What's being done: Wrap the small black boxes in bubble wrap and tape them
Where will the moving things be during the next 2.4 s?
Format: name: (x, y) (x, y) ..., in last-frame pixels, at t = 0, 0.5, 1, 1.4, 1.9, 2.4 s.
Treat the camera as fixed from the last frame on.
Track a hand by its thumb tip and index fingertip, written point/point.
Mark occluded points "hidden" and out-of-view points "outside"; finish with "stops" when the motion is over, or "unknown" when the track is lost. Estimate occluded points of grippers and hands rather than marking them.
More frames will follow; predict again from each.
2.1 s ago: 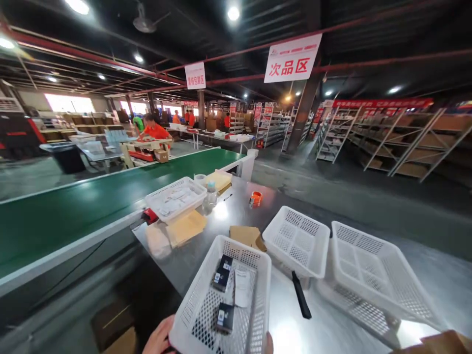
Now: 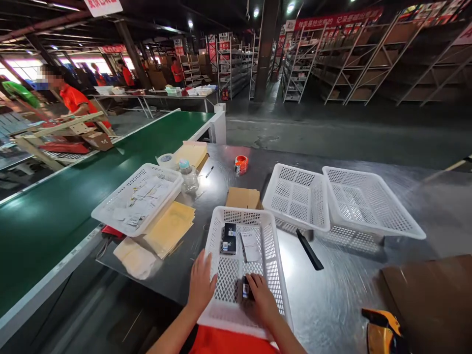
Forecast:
small black box: (229, 230) (232, 232) (226, 262) (222, 263) (224, 265) (223, 275)
small black box: (229, 245) (232, 249) (238, 278) (234, 283) (235, 283) (235, 289)
small black box: (248, 289) (243, 299) (247, 297) (244, 292) (245, 291) (249, 299)
left hand: (212, 270)/(212, 253) (224, 259)/(237, 232) (242, 287)/(235, 259) (234, 297)/(248, 274) (233, 299)/(248, 273) (249, 312)/(255, 279)
right hand: (257, 299)/(244, 275) (253, 311)/(246, 280) (248, 305)/(249, 276) (247, 305)/(249, 281) (252, 306)/(252, 280) (259, 308)/(253, 281)

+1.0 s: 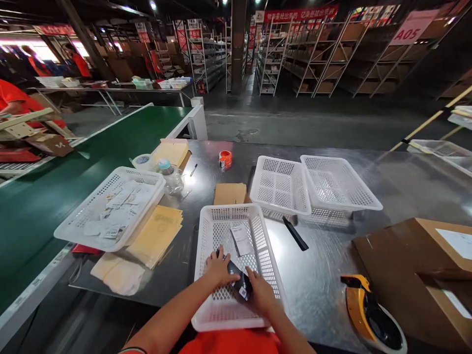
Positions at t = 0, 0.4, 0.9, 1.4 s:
small black box: (221, 259) (217, 259) (218, 261) (218, 272)
small black box: (233, 271) (231, 277) (231, 276) (231, 282)
left hand: (239, 281)/(229, 254) (232, 292)/(243, 267) (231, 294)/(243, 266) (248, 303)/(250, 270)
right hand: (246, 296)/(244, 268) (246, 296)/(245, 273) (250, 296)/(247, 272) (257, 297)/(249, 273)

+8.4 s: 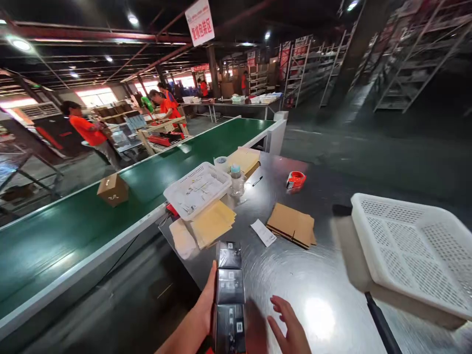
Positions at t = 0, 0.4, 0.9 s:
small black box: (230, 326) (221, 298) (226, 275)
small black box: (230, 286) (231, 277) (235, 275)
small black box: (229, 256) (241, 252) (250, 276)
left hand: (217, 260)/(238, 277) (231, 257)/(240, 254) (235, 300)/(232, 250)
right hand: (273, 313)/(271, 300) (244, 291)/(257, 269) (258, 302)/(271, 269)

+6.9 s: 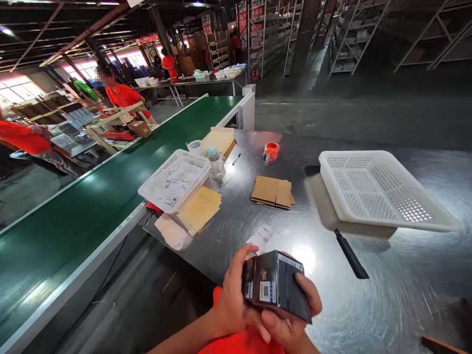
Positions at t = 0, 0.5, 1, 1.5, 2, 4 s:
small black box: (250, 279) (241, 278) (241, 256) (247, 255) (245, 250) (262, 286)
small black box: (265, 280) (303, 285) (343, 289) (334, 290) (332, 289) (308, 290)
small black box: (288, 285) (337, 278) (391, 271) (377, 274) (372, 272) (354, 274)

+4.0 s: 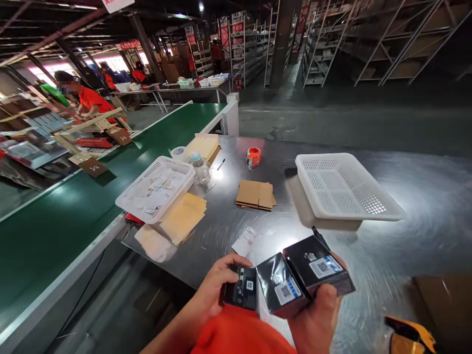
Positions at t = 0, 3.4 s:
small black box: (317, 265) (307, 230)
left hand: (236, 281)/(246, 266) (289, 224)/(292, 227)
right hand: (324, 277)/(324, 249) (307, 240)/(307, 227)

